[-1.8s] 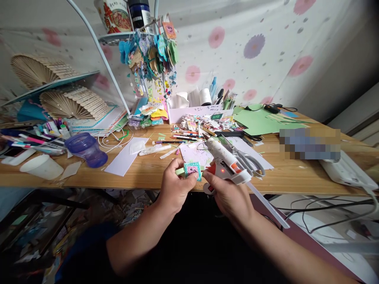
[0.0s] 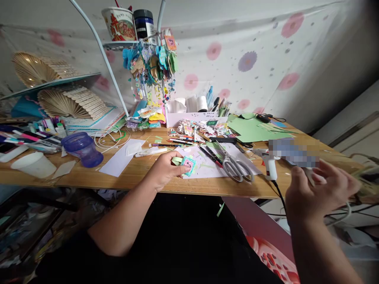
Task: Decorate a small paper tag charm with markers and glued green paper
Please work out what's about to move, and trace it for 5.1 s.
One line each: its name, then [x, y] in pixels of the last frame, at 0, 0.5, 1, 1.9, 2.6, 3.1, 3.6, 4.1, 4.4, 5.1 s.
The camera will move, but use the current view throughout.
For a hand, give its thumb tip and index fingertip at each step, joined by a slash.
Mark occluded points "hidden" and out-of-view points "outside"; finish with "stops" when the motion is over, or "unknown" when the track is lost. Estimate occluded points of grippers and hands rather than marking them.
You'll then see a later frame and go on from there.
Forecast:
teal and pink paper tag charm: [188, 166] [198, 165] [197, 165] [196, 177] [192, 177] [194, 180] [200, 166] [197, 166] [197, 167] [199, 166]
left hand: [192, 169]/[185, 163] [201, 169]/[194, 163] [198, 165]/[189, 164] [199, 183]/[188, 175] [195, 179]/[185, 173] [195, 183]/[189, 175] [186, 170]/[185, 168] [190, 168]/[188, 171] [184, 166]/[182, 170] [190, 173]/[184, 176]

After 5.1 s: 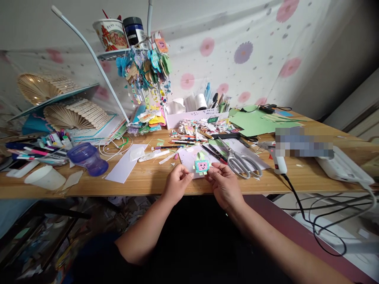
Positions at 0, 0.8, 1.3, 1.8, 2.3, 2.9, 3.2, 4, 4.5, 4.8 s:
teal and pink paper tag charm: [202, 166] [181, 158] [160, 156] [166, 157] [159, 159] [159, 159] [159, 159] [161, 158] [186, 131] [192, 131]
left hand: [194, 174]/[188, 177] [178, 163]/[175, 167] [158, 159]/[156, 162] [163, 161]/[163, 163] [173, 165]/[172, 168] [194, 178]/[193, 199] [196, 177]/[196, 192] [156, 164]/[159, 158] [183, 137]/[183, 131] [186, 134]/[187, 128]
right hand: [209, 169]/[215, 165] [238, 156]/[242, 157] [212, 170]/[210, 170] [214, 171]/[209, 168] [215, 170]/[214, 169] [199, 186]/[195, 179] [199, 184]/[199, 186] [212, 173]/[212, 176] [211, 174]/[211, 178] [212, 173]/[211, 179]

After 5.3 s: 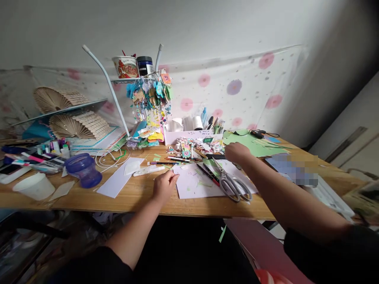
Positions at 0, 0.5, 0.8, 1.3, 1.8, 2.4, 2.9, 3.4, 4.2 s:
large silver scissors: [228, 180] [228, 180] [228, 180] [228, 180] [233, 176] [226, 185] [225, 185] [191, 221] [193, 207]
large light green paper sheet: [248, 145] [234, 139] [216, 127] [178, 165] [177, 146] [185, 152] [160, 149] [132, 154] [152, 155]
left hand: [177, 175]/[175, 182] [180, 177]/[178, 183] [179, 174]/[187, 171] [185, 185]/[183, 178] [176, 180]/[178, 179] [186, 186]/[187, 188] [163, 173]/[161, 169] [142, 167]/[146, 170] [162, 176]/[169, 184]
right hand: [221, 150]/[222, 146] [226, 139]/[228, 133] [208, 169]/[207, 151] [214, 197]/[207, 190] [236, 184]/[237, 176] [208, 191]/[214, 186] [216, 190]/[215, 178] [194, 240]/[186, 222] [191, 219]/[187, 203]

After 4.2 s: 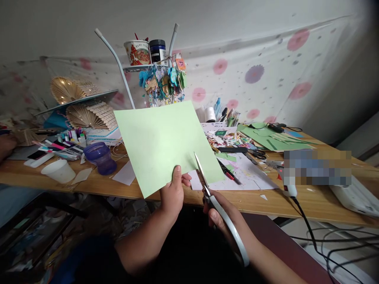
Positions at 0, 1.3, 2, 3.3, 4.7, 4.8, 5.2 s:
large silver scissors: [210, 199] [211, 196] [239, 213] [237, 212] [273, 184] [280, 184] [282, 193]
large light green paper sheet: [166, 145] [173, 146] [171, 130] [209, 148] [222, 144] [226, 141] [230, 129]
small light green paper piece: hidden hidden hidden [197, 187] [238, 190] [243, 192] [245, 201]
left hand: [178, 166]/[185, 175] [183, 168]/[189, 180] [165, 150]/[160, 154] [191, 163]/[184, 165] [221, 163]/[214, 168] [223, 161]/[214, 166] [242, 137]/[233, 143]
right hand: [209, 210]/[202, 194] [208, 206]/[204, 192] [250, 242]/[235, 209] [238, 224]/[228, 215] [251, 185]/[248, 179] [256, 185]/[253, 176] [261, 192]/[261, 179]

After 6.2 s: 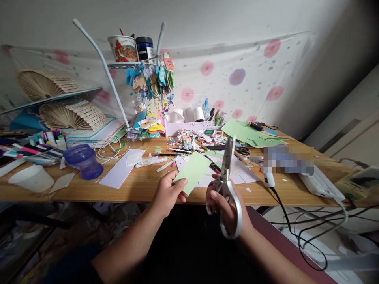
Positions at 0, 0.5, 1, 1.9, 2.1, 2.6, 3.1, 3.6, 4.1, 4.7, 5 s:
large silver scissors: [226, 185] [218, 217] [212, 210] [213, 209] [212, 209] [211, 211] [211, 214] [214, 213] [221, 209] [225, 174] [226, 174]
small light green paper piece: [192, 172] [184, 173] [190, 177] [192, 177] [192, 176] [190, 179] [184, 183] [186, 176] [182, 171] [202, 184] [203, 184]
left hand: [189, 178]/[186, 182] [179, 178]/[181, 171] [185, 182]/[187, 174] [188, 181]/[190, 173] [187, 181]/[188, 171] [182, 184]/[187, 158] [182, 186]/[191, 177] [187, 177]/[189, 173] [183, 167]/[180, 169] [203, 183]/[199, 187] [202, 183]/[193, 189]
right hand: [213, 191]/[214, 178] [218, 231]/[213, 229] [212, 224]/[210, 227] [212, 222]/[210, 224] [211, 221]/[212, 227] [211, 225]/[203, 217] [209, 229]/[203, 220] [212, 227]/[206, 218] [220, 221]/[214, 214] [211, 181]/[212, 171] [213, 182]/[213, 170]

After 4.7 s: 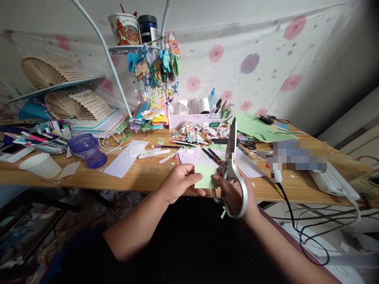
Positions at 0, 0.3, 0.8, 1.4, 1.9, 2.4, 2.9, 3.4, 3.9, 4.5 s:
large silver scissors: [229, 167] [231, 167] [234, 166] [235, 167] [233, 168] [219, 198] [217, 197] [216, 196] [226, 185] [232, 165]
small light green paper piece: [205, 176] [206, 176] [208, 175] [208, 176] [207, 175] [190, 159] [190, 159] [192, 161] [195, 170] [205, 180]
left hand: [206, 175]/[202, 179] [205, 175]/[195, 181] [205, 175]/[198, 179] [204, 175]/[198, 180] [206, 177]/[201, 183] [191, 162]/[188, 168] [192, 162]/[189, 169] [195, 164]/[193, 169] [197, 172]/[191, 179] [206, 190]/[205, 188]
right hand: [214, 173]/[216, 163] [216, 174]/[217, 163] [218, 174]/[221, 163] [216, 174]/[221, 163] [216, 174]/[220, 164] [219, 210]/[208, 196] [214, 209]/[206, 194] [214, 208]/[205, 193] [223, 193]/[216, 182] [217, 173]/[218, 161]

